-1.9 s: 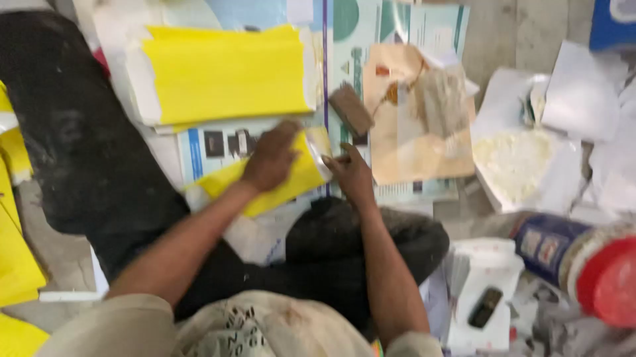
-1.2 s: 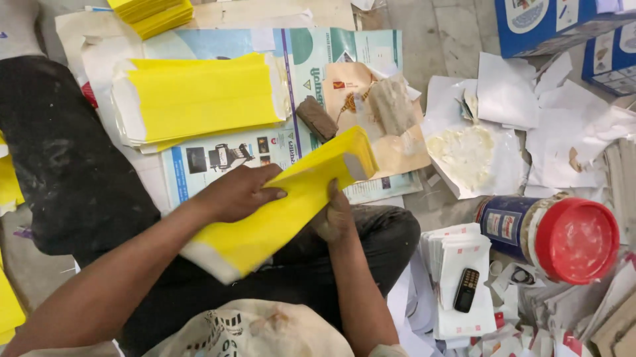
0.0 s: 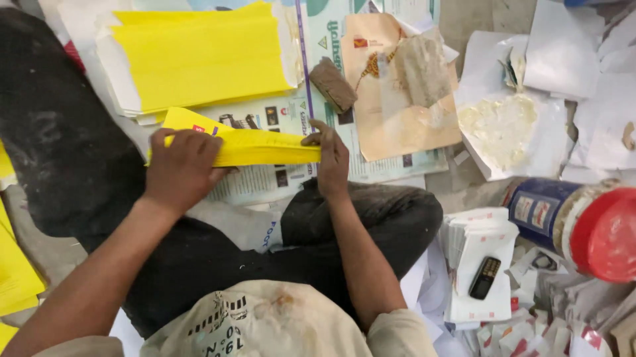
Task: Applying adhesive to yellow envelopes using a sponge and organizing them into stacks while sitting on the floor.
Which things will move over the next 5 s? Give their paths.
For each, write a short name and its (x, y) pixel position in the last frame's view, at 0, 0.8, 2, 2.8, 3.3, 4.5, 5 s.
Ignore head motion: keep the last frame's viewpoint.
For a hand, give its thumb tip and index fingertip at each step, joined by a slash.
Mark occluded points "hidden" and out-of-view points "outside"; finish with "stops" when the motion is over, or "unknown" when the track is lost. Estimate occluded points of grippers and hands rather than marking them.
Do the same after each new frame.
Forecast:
bundle of yellow envelopes: (237, 146) outside outside hidden hidden hidden hidden
bundle of yellow envelopes: (199, 57) (199, 57) (212, 113) (215, 147) (228, 135) (236, 139) (246, 150)
left hand: (230, 175)/(221, 142) outside (221, 125)/(224, 112) (225, 144)/(226, 134) (174, 152)/(179, 148) (167, 160)/(203, 144) (189, 154)/(215, 131)
right hand: (329, 132)/(316, 123) (227, 112)/(223, 94) (260, 145)/(266, 126) (241, 170)/(248, 124) (288, 148)/(278, 136) (203, 170)/(179, 148) (300, 170)/(309, 136)

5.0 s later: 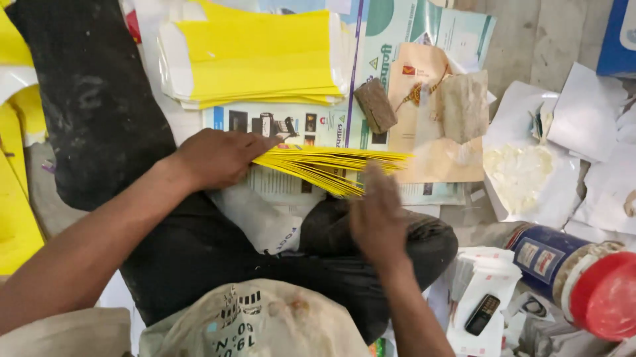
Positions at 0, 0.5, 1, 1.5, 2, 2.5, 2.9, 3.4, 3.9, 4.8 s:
bundle of yellow envelopes: (298, 164) (301, 156) (302, 157) (288, 161) (285, 162) (212, 139) (330, 147) (344, 144) (328, 176) (289, 144)
left hand: (243, 158)/(272, 139) (244, 158)/(276, 144) (272, 168)/(276, 144) (309, 152)/(305, 150) (288, 195)/(309, 150) (221, 145)/(205, 107) (303, 177)/(296, 126) (307, 193)/(294, 141) (301, 187)/(300, 151) (244, 139)/(252, 129)
right hand: (350, 194)/(369, 165) (301, 191)/(314, 166) (305, 188)/(316, 164) (307, 185)/(314, 160) (310, 181)/(324, 147) (327, 173)/(323, 154) (314, 189)/(338, 159) (322, 178)/(336, 156) (310, 186)/(315, 169) (356, 164)/(362, 151)

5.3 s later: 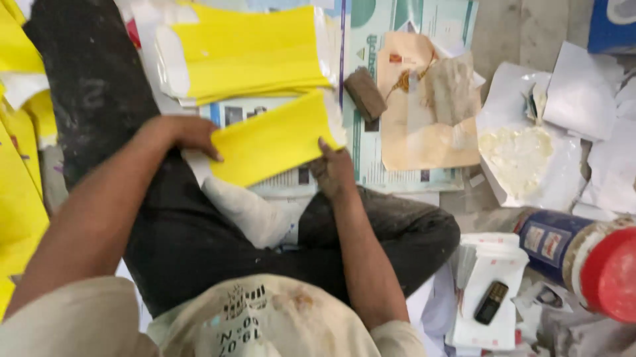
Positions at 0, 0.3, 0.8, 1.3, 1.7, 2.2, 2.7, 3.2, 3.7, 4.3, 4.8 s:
bundle of yellow envelopes: (273, 139) (256, 147) (264, 158) (256, 149) (256, 151) (260, 155) (284, 138) (267, 142) (236, 147) (260, 140) (253, 131)
left hand: (215, 162)/(222, 149) (270, 127)/(298, 106) (304, 160)/(314, 125) (311, 170)/(322, 154) (310, 172)/(322, 153) (260, 151)/(263, 128) (224, 145)/(231, 124) (212, 148)/(205, 135) (284, 141)/(275, 144) (310, 144)/(322, 130) (303, 174)/(320, 142)
right hand: (325, 142)/(325, 130) (301, 144)/(310, 128) (317, 145)/(329, 151) (356, 112)/(351, 127) (333, 104)/(332, 103) (311, 156)/(317, 143) (339, 151)/(346, 133) (320, 140)/(324, 137) (272, 175)/(286, 142) (320, 158)/(325, 130) (309, 81)/(311, 95)

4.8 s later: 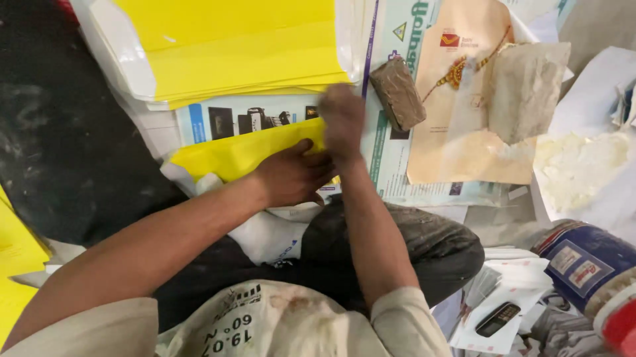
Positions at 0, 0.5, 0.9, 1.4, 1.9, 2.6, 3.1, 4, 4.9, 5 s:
bundle of yellow envelopes: (253, 157) (272, 166) (263, 167) (276, 172) (280, 180) (271, 176) (275, 180) (266, 161) (260, 178) (261, 162)
small dark brown block: (397, 94) (397, 94) (397, 94) (404, 87) (373, 168) (354, 139) (391, 122) (378, 118) (357, 159) (369, 144)
left hand: (314, 202)/(339, 166) (301, 193)/(316, 167) (301, 176)/(317, 167) (330, 194)/(356, 145) (329, 197)/(357, 142) (335, 211)/(356, 178) (276, 209)/(298, 190) (338, 216)/(354, 182) (307, 189)/(336, 124) (308, 185)/(329, 124)
right hand: (332, 99)/(333, 111) (361, 158)/(356, 160) (342, 161)/(346, 172) (382, 114)/(408, 83) (362, 171)/(384, 146) (333, 129)/(345, 106) (366, 178)/(373, 173) (388, 147)/(414, 122) (356, 149)/(371, 130) (356, 141)/(375, 120)

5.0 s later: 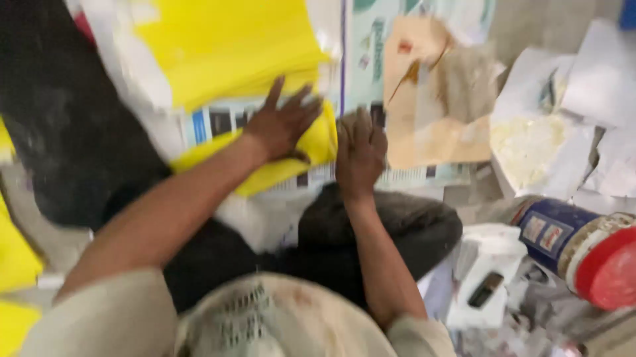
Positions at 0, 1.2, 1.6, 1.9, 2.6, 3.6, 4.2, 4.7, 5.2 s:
bundle of yellow envelopes: (256, 154) (255, 153) (260, 155) (269, 150) (306, 185) (313, 119) (266, 134) (257, 143) outside
small dark brown block: (353, 134) (355, 77) stops
left hand: (301, 174)/(317, 117) (357, 172)/(337, 125) (303, 183)/(305, 143) (279, 151)/(272, 124) (310, 207)/(316, 161) (275, 163)/(300, 132) (253, 166)/(240, 125) (270, 142)/(279, 125) unknown
right hand: (341, 126)/(356, 106) (382, 131)/(386, 119) (340, 159)/(356, 145) (338, 169)/(331, 154) (384, 195)/(402, 160) (467, 138)/(436, 123) (358, 127)/(348, 118) (369, 135)/(358, 123) (282, 124)/(282, 111)

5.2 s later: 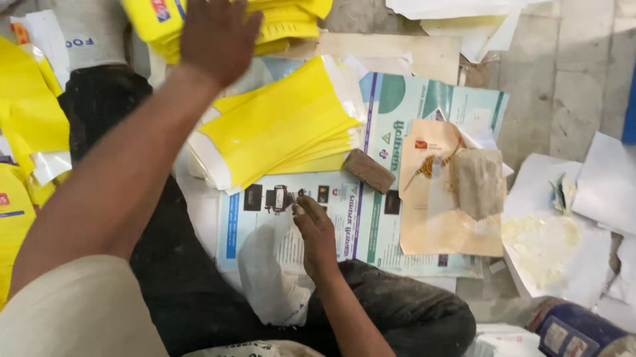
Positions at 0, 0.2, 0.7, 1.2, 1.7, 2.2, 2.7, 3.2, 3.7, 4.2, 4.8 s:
bundle of yellow envelopes: (231, 102) (212, 52) (212, 52) (212, 52) (212, 52) (212, 52) (212, 52) (212, 52) (212, 52) hidden hidden
bundle of yellow envelopes: (278, 123) (287, 111) (287, 134) (255, 188) (273, 215) (279, 221) (252, 291) (260, 304) (336, 243) (300, 210) (302, 216)
right hand: (301, 211)/(303, 198) (308, 187)/(309, 177) (296, 177)/(296, 161) (339, 239)/(361, 216) (297, 251)/(301, 227) (364, 264)/(362, 248) (298, 291)/(307, 265) (289, 297)/(291, 280) (467, 240)/(434, 230) (412, 218)/(379, 203) (361, 248)/(373, 226)

